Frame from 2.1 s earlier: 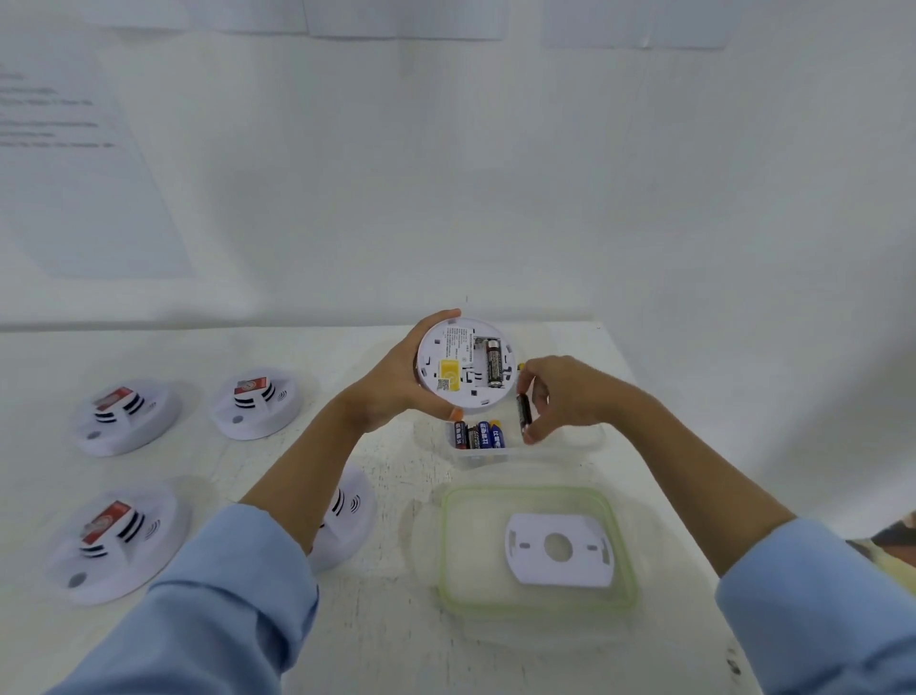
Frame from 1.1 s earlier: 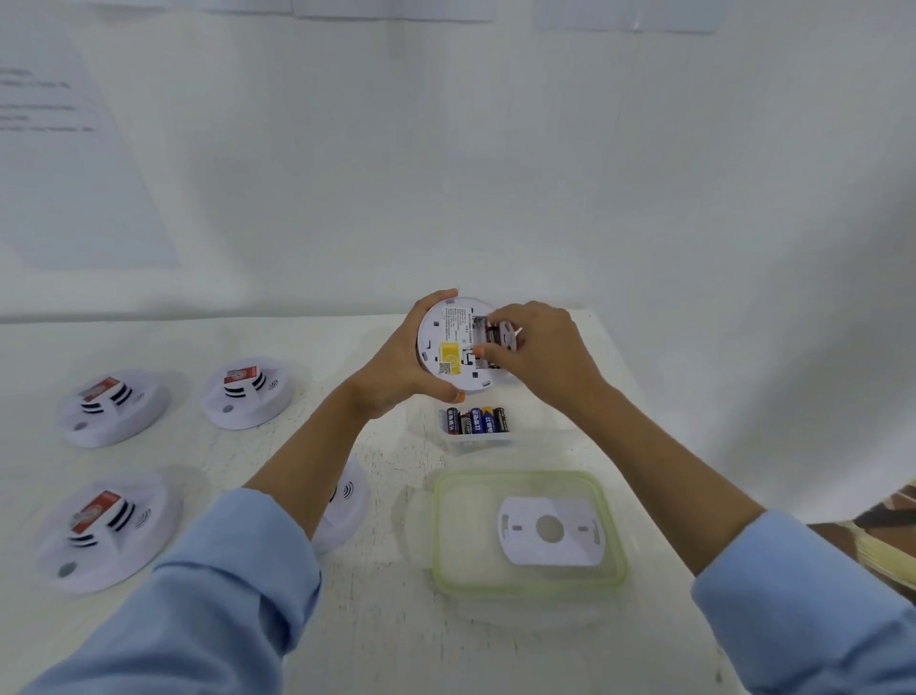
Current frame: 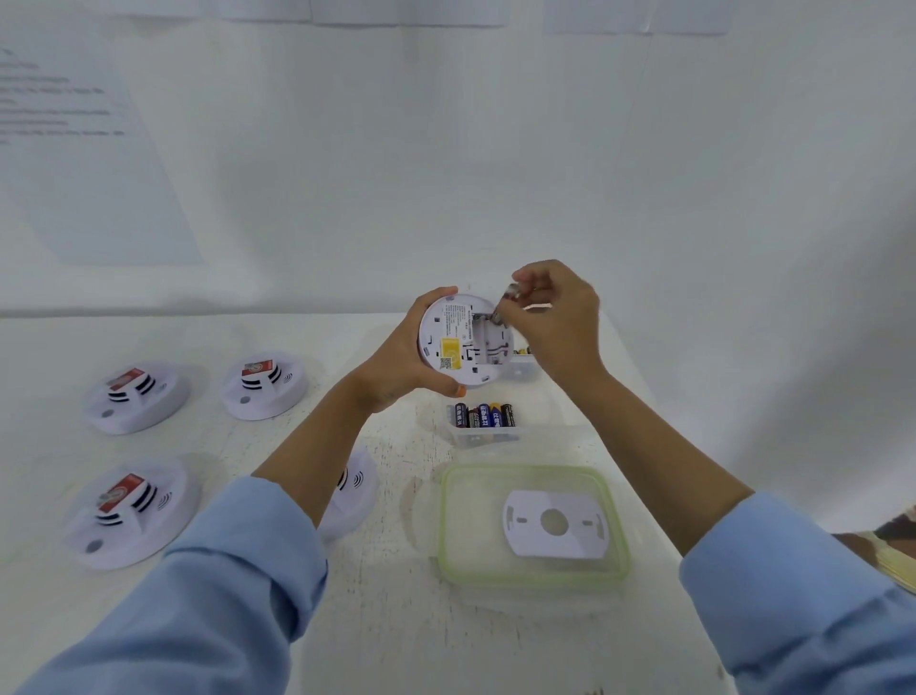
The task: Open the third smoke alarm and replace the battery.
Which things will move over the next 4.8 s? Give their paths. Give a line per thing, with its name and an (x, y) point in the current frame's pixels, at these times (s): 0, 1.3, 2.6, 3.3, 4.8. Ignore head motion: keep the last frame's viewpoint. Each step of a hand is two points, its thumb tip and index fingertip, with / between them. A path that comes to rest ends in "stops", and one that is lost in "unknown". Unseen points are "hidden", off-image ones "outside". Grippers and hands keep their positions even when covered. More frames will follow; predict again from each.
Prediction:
white round smoke alarm: (465, 340) (447, 306) (464, 334) (468, 326) (461, 327)
black AA battery: (507, 301) (524, 416) stops
left hand: (462, 400)/(466, 301) (446, 360)/(444, 275) (456, 395)/(466, 296) (462, 385)/(471, 291) (458, 382)/(463, 290)
right hand: (502, 306)/(511, 281) (484, 356)/(480, 339) (479, 351)/(470, 316) (483, 345)/(478, 317) (486, 344)/(487, 304)

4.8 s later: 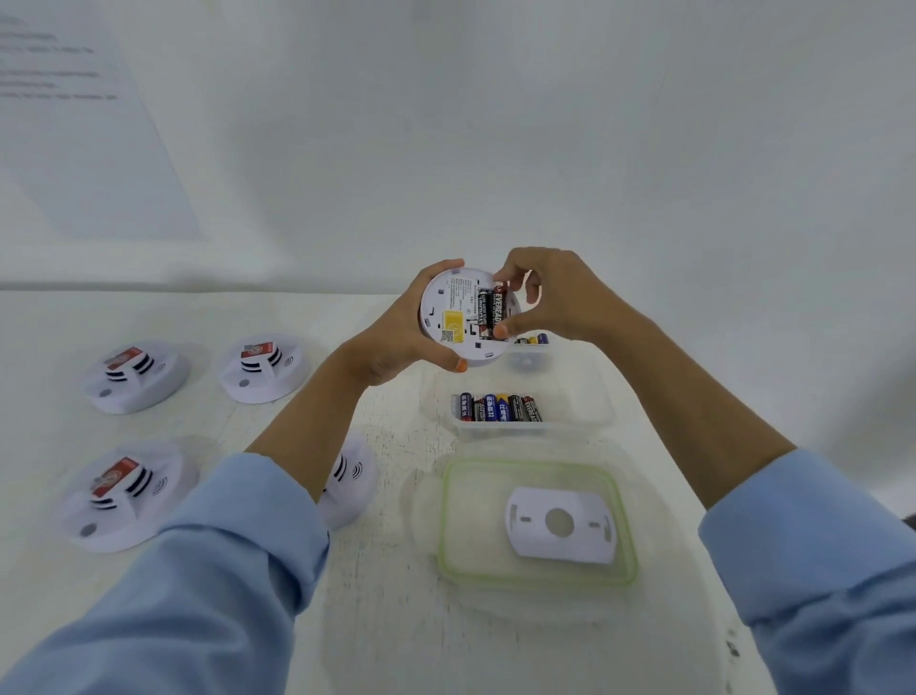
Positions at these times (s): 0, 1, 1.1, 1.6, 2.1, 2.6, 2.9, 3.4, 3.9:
white round smoke alarm: (468, 315) (469, 337) (467, 353) (435, 434) (437, 426) (471, 392) (478, 376) (480, 367) (482, 369)
white mounting plate: (560, 523) (560, 523) (560, 523) (557, 522) (581, 479) (480, 390) (483, 374) (487, 362) (487, 365)
black and red AA battery: (484, 314) (485, 335) (484, 353) (455, 435) (456, 427) hidden hidden hidden hidden
black and red AA battery: (499, 308) (501, 337) (500, 353) (471, 438) (475, 427) hidden hidden hidden hidden
left hand: (462, 375)/(471, 275) (460, 408)/(469, 293) (459, 427)/(467, 310) (419, 520)/(438, 381) (422, 511)/(441, 369) (463, 479)/(480, 336) (470, 451)/(488, 326) (475, 441)/(489, 318) (475, 441)/(489, 320)
right hand: (494, 335)/(496, 292) (516, 329)/(502, 296) (516, 344)/(504, 308) (549, 550)/(532, 477) (576, 511)/(562, 441) (475, 429)/(456, 355) (481, 411)/(462, 348) (481, 403)/(466, 327) (485, 406)/(479, 336)

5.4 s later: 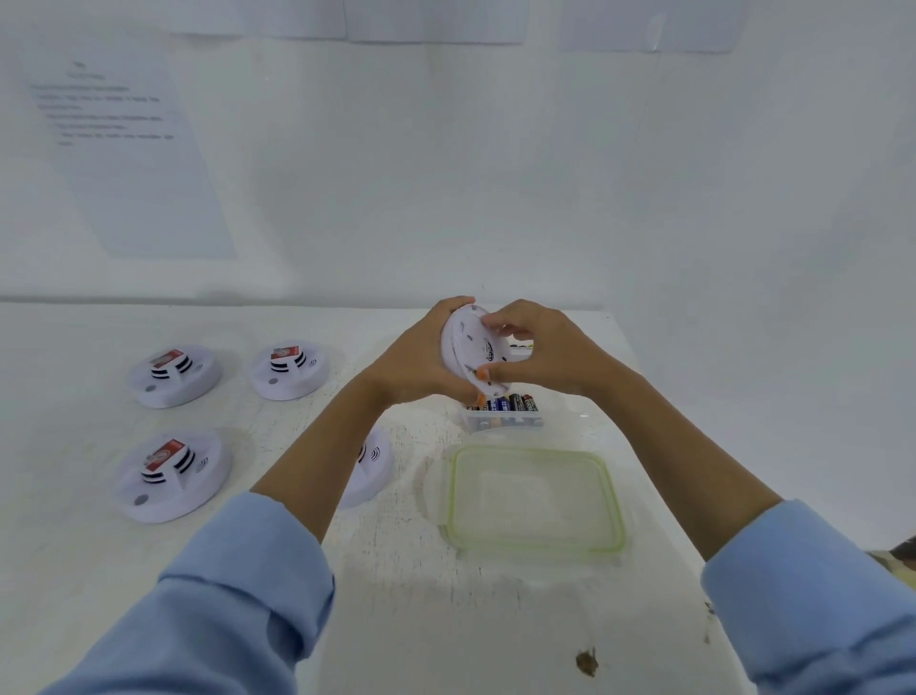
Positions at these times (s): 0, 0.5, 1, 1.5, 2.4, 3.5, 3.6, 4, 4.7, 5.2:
white round smoke alarm: (472, 351) (454, 345) (373, 340) (375, 354) (386, 362) stops
left hand: (489, 406)/(480, 307) (476, 388)/(443, 299) (356, 384)/(359, 302) (358, 381)/(366, 317) (373, 388)/(378, 328) (367, 386)/(377, 333) stops
right hand: (478, 373)/(477, 322) (436, 349)/(435, 320) (387, 332)/(367, 312) (363, 377)/(381, 327) (373, 382)/(388, 336) (392, 374)/(387, 337) stops

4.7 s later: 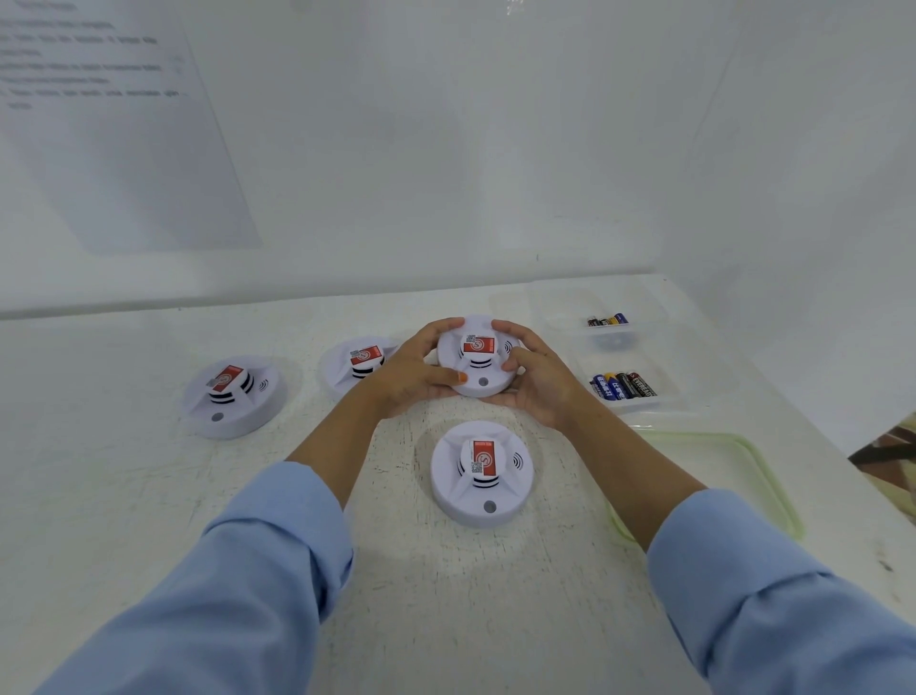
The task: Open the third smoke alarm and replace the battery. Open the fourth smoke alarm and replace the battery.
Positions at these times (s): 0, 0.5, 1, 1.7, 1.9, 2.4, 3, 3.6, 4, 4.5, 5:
white round smoke alarm: (362, 368) (362, 368) (362, 368) (362, 368) (362, 368) (362, 368) (362, 368) (362, 368) (362, 371) (371, 346) (530, 291)
left hand: (468, 379)/(470, 324) (469, 378)/(470, 323) (468, 378)/(469, 324) (469, 378)/(468, 325) (469, 377)/(468, 324) (471, 377)/(472, 323) (475, 380)/(470, 333) (361, 370)/(345, 304) (352, 416)/(347, 338) (362, 389)/(363, 323) (524, 341)/(500, 253)
right hand: (499, 370)/(488, 329) (500, 369)/(488, 329) (500, 369)/(488, 329) (500, 368)/(487, 328) (500, 367)/(487, 327) (507, 366)/(491, 328) (509, 371)/(498, 330) (379, 368)/(381, 310) (368, 409)/(379, 338) (372, 389)/(388, 316) (539, 345)/(535, 257)

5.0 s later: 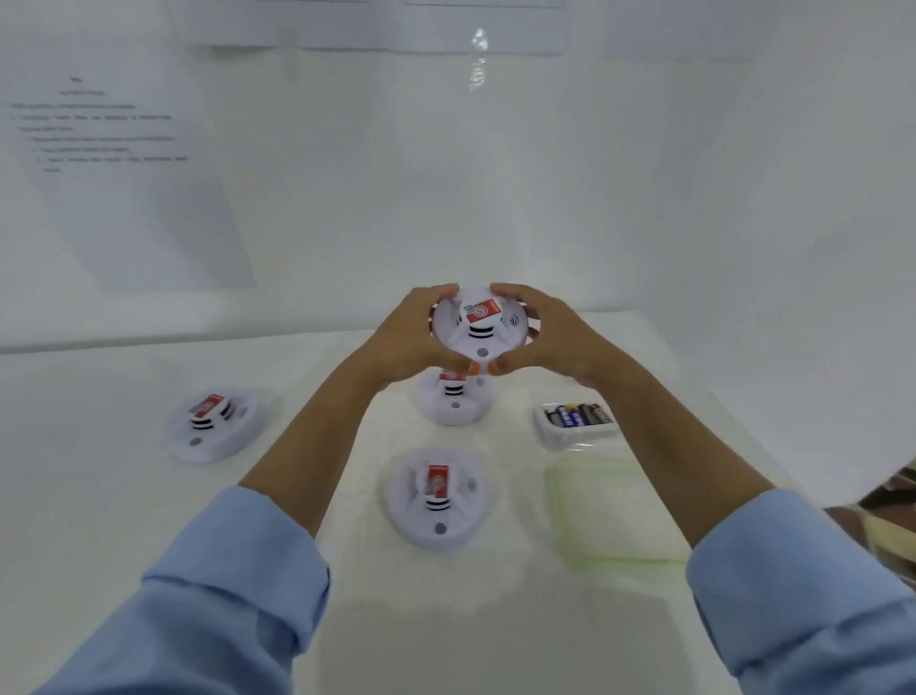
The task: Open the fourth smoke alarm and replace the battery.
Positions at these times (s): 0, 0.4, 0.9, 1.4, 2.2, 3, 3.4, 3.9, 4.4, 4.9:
white round smoke alarm: (481, 324) (585, 357) (606, 348) (601, 332) (588, 343) (593, 344) (598, 343) (601, 335) (597, 337) (586, 338)
white mounting plate: hidden hidden hidden (604, 321) (585, 339) (591, 341) (596, 341) (601, 332) stops
left hand: (476, 369)/(457, 291) (598, 409)/(551, 322) (611, 407)/(586, 317) (629, 389)/(593, 317) (592, 395)/(573, 312) (589, 400)/(588, 314) (603, 400)/(589, 315) (601, 391)/(588, 303) (603, 394)/(583, 306) (587, 394)/(574, 305)
right hand: (489, 373)/(488, 294) (598, 404)/(585, 323) (620, 364)/(612, 283) (616, 344)/(594, 315) (595, 366)/(590, 317) (602, 366)/(581, 320) (608, 371)/(586, 328) (618, 362)/(596, 301) (608, 365)/(579, 303) (609, 363)/(592, 326)

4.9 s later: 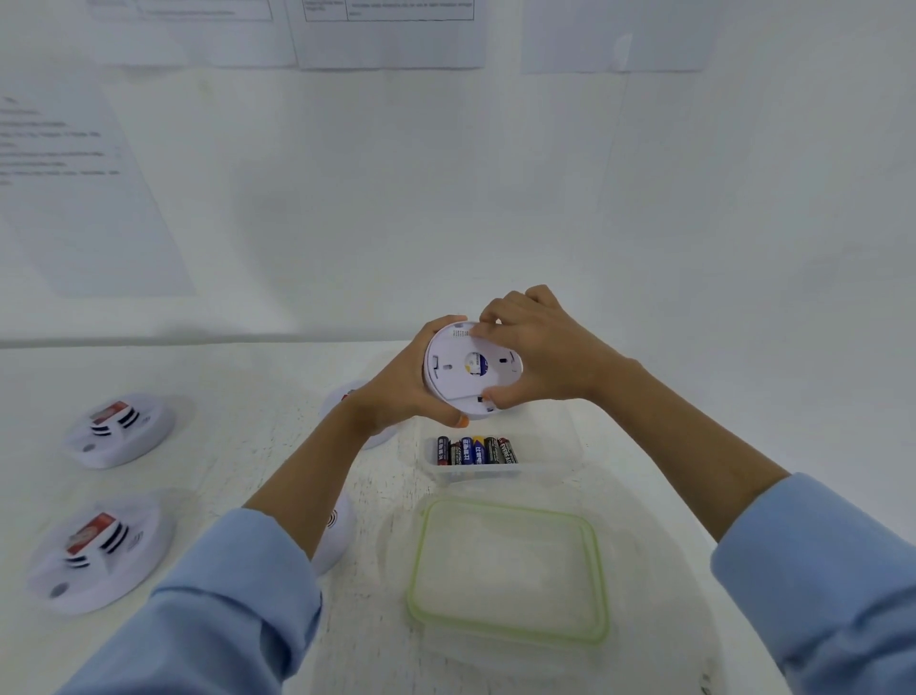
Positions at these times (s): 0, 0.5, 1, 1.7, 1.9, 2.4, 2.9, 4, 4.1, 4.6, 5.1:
white round smoke alarm: (472, 370) (476, 367) (472, 366) (471, 363) (472, 367) (462, 373) (450, 445) (439, 563) (449, 538) (452, 412) (461, 383)
white mounting plate: (477, 364) (480, 360) (479, 359) (483, 349) (486, 344) (506, 363) (502, 436) (537, 567) stops
blue and yellow battery: hidden hidden hidden (485, 355) (489, 369) hidden hidden (476, 557) (482, 541) (478, 414) (486, 386)
left hand: (466, 431)/(473, 332) (469, 426)/(476, 330) (466, 421)/(473, 329) (468, 419)/(475, 330) (467, 425)/(474, 336) (454, 436)/(464, 336) (444, 528)/(454, 392) (445, 691)/(444, 490) (453, 665)/(451, 474) (444, 490)/(462, 373) (448, 448)/(470, 358)
right hand: (479, 400)/(485, 357) (483, 396)/(478, 343) (485, 390)/(477, 338) (483, 390)/(476, 328) (490, 386)/(478, 322) (518, 398)/(497, 338) (516, 477)/(492, 405) (471, 598)/(455, 503) (468, 595)/(453, 494) (469, 428)/(462, 383) (480, 403)/(480, 363)

